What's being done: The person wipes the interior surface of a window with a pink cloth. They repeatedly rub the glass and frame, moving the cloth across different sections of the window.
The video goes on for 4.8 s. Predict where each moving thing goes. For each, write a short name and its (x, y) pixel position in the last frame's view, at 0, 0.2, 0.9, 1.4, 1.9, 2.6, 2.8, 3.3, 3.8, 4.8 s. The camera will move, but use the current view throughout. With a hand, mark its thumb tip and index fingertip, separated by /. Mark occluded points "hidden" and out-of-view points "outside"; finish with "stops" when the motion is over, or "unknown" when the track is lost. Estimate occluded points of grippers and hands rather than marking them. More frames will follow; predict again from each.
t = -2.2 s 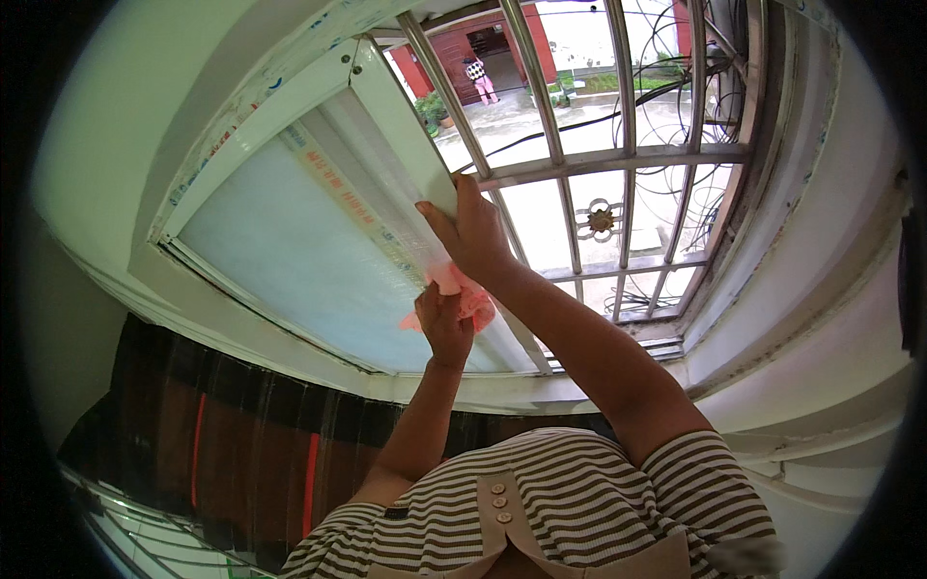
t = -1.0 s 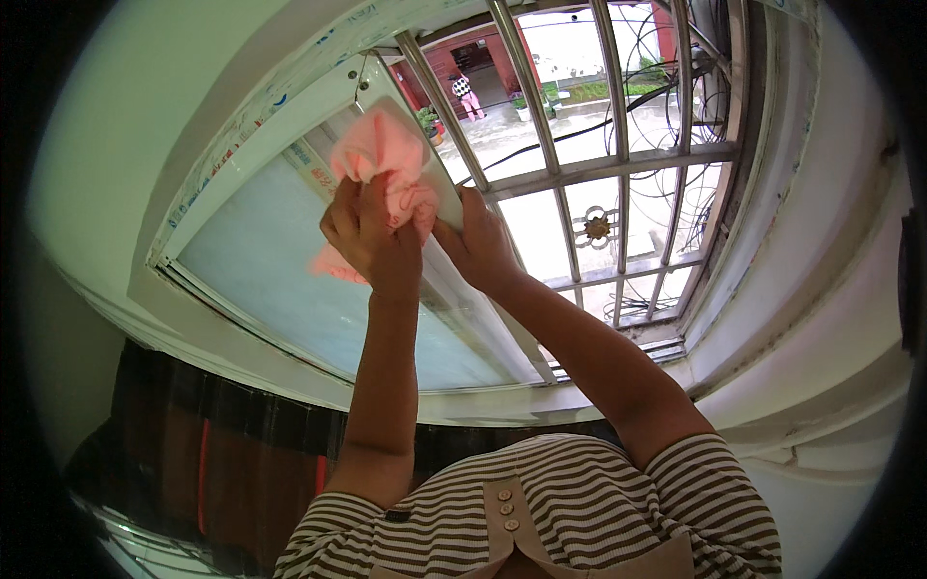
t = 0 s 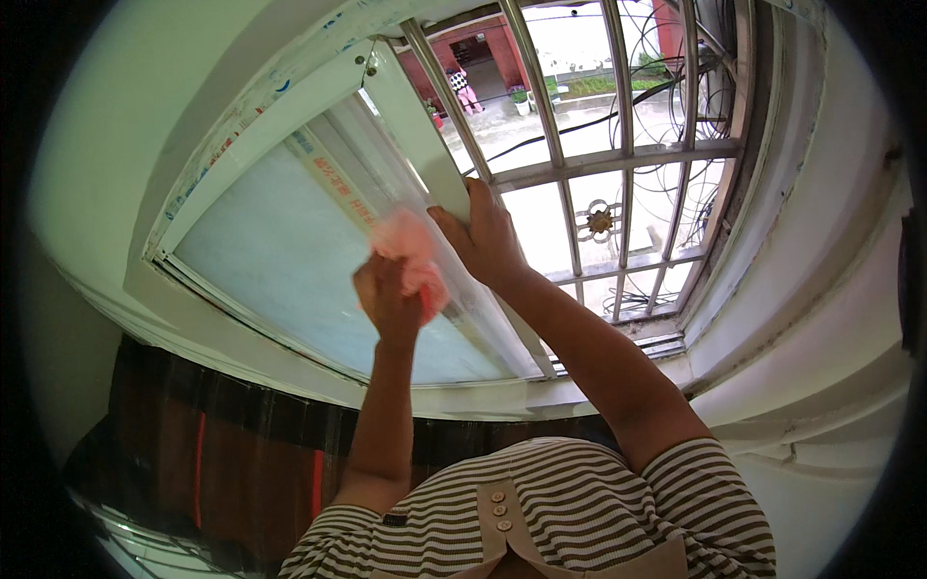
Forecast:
pink cloth: (411, 261) (332, 221) (418, 274) (386, 252) (252, 233) (428, 353) (482, 352) (381, 342) (352, 273) (307, 296)
left hand: (408, 266)/(401, 247) (335, 231)/(314, 206) (432, 285)/(417, 272) (389, 257)/(380, 242) (242, 237)/(237, 229) (403, 334)/(406, 334) (452, 335)/(459, 334) (359, 331)/(377, 326) (381, 275)/(352, 265) (313, 292)/(292, 285)

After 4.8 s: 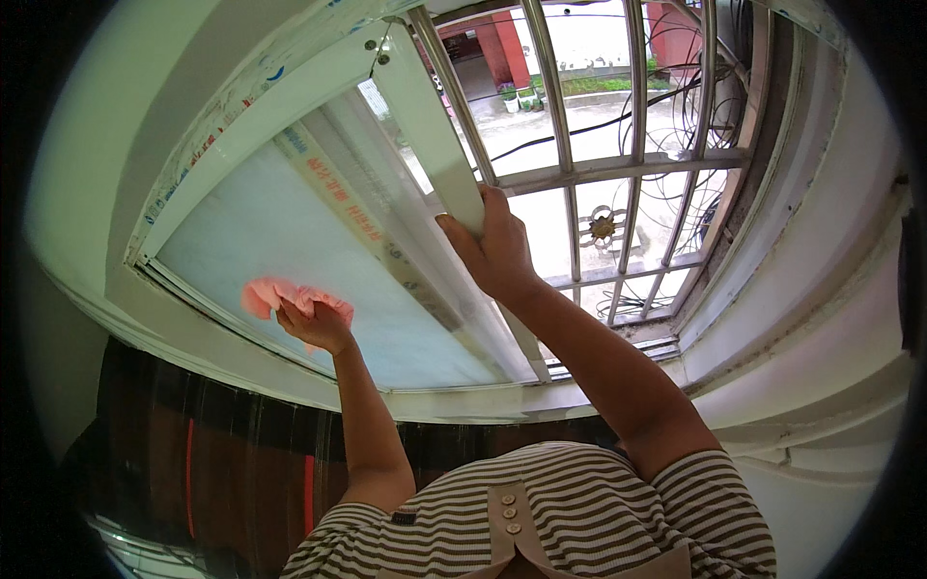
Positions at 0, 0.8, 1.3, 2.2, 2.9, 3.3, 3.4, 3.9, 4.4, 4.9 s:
pink cloth: (297, 301) (454, 361) (346, 314) (388, 296) (348, 223) (354, 210) (370, 215) (382, 246) (407, 287) (294, 198)
left hand: (303, 296)/(282, 289) (431, 343)/(437, 343) (314, 294)/(320, 289) (429, 293)/(421, 278) (377, 225)/(358, 204) (390, 214)/(365, 192) (401, 217)/(368, 199) (416, 239)/(385, 222) (435, 288)/(401, 269) (323, 190)/(326, 182)

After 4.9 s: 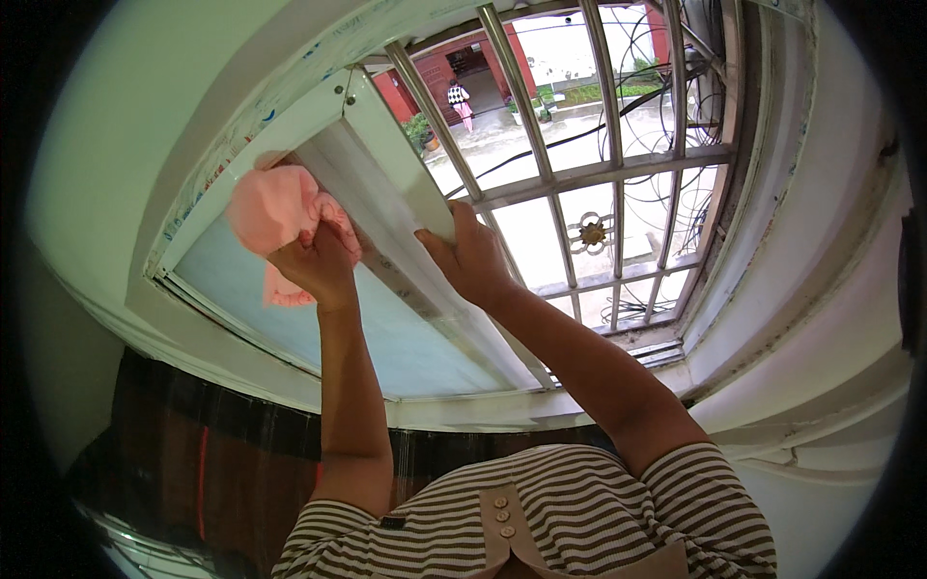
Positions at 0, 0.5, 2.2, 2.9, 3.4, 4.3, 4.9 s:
pink cloth: (290, 220) (316, 242) (408, 292) (492, 373) (516, 364) (414, 190) (587, 392)
left hand: (315, 212)/(317, 205) (341, 226)/(319, 210) (454, 270)/(430, 252) (492, 374)/(490, 346) (534, 374)/(526, 339) (337, 117)/(323, 71) (360, 112)/(323, 74)
right hand: (419, 236)/(442, 212) (420, 238)/(442, 210) (427, 236)/(448, 209) (436, 237)/(453, 200) (526, 375)/(530, 320) (431, 236)/(421, 175) (570, 388)/(580, 375)

